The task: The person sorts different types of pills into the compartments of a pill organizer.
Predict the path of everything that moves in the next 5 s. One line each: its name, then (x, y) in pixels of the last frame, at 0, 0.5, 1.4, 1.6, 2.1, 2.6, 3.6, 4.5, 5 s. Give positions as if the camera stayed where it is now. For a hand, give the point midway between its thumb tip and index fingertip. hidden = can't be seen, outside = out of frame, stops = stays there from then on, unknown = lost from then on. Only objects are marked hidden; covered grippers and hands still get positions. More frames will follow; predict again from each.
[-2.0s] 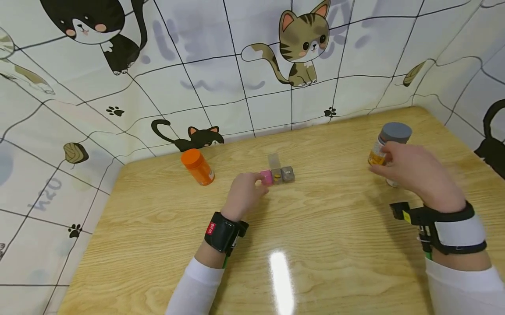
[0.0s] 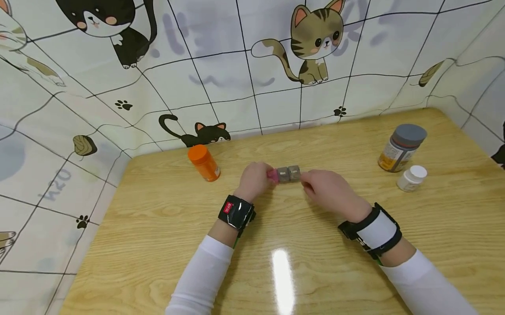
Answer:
left hand: (278, 178) (246, 150) (209, 159) stops
right hand: (310, 188) (329, 190) (337, 187) unknown

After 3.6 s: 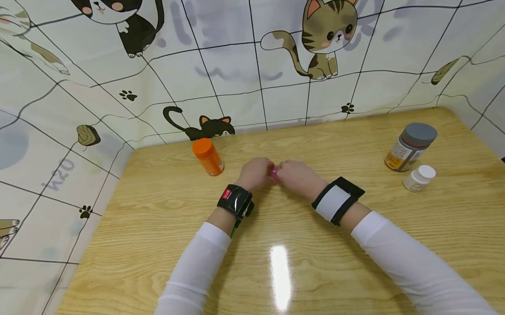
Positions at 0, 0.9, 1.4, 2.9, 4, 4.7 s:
orange pill bottle: (210, 159) (210, 159) (210, 159) (210, 159) (295, 190) (295, 190)
orange bottle cap: (203, 147) (203, 147) (203, 147) (203, 147) (294, 177) (296, 177)
pink and gray pill organizer: (281, 173) (279, 171) (284, 170) (294, 167) stops
left hand: (279, 176) (279, 174) (277, 176) (202, 149) (303, 184) (300, 187)
right hand: (285, 177) (284, 171) (281, 161) (344, 197) (343, 201) (294, 180)

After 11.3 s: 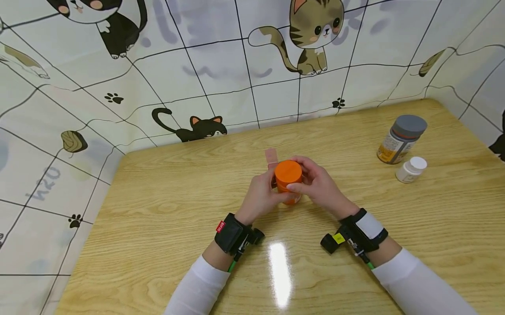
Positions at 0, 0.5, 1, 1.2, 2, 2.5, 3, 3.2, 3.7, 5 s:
orange pill bottle: (290, 187) (289, 187) (289, 186) (289, 186) (289, 186) (289, 186) (294, 182) (301, 170) (297, 159) (292, 153)
orange bottle cap: (289, 172) (289, 173) (299, 160) (309, 157) (387, 201) (393, 206) stops
left hand: (296, 182) (295, 183) (296, 184) (297, 184) (296, 184) (273, 178) (275, 172) (275, 172) (276, 172) (278, 176)
right hand: (291, 173) (287, 174) (297, 163) (308, 158) (392, 208) (299, 184) (294, 182) (302, 172) (300, 160) (284, 155)

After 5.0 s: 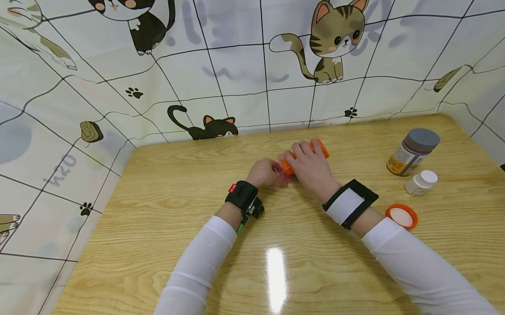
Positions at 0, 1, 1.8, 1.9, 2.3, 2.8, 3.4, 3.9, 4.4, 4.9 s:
orange pill bottle: (304, 157) (303, 158) (305, 158) (307, 158) (309, 158) (309, 189) (305, 193) stops
orange bottle cap: (402, 217) (402, 217) (402, 217) (402, 217) (402, 217) (402, 217) (402, 217) (402, 217) (403, 214) (390, 204)
left hand: (288, 179) (289, 179) (289, 180) (289, 180) (287, 180) (288, 179) (283, 174) (316, 189) stops
right hand: (296, 159) (294, 159) (298, 159) (299, 158) (307, 158) (309, 186) (305, 191) (307, 191) (402, 216) (388, 207)

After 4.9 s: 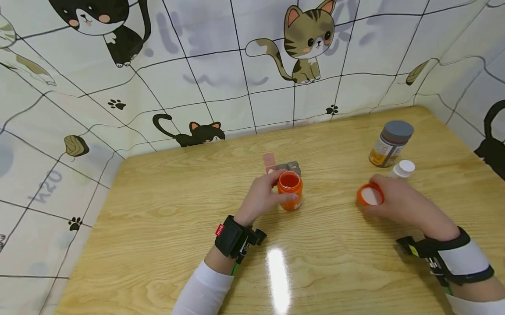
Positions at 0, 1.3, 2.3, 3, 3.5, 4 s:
orange bottle cap: (371, 196) (290, 179) stops
right hand: (369, 199) (288, 182) (286, 181) (290, 178) (289, 181) (285, 178)

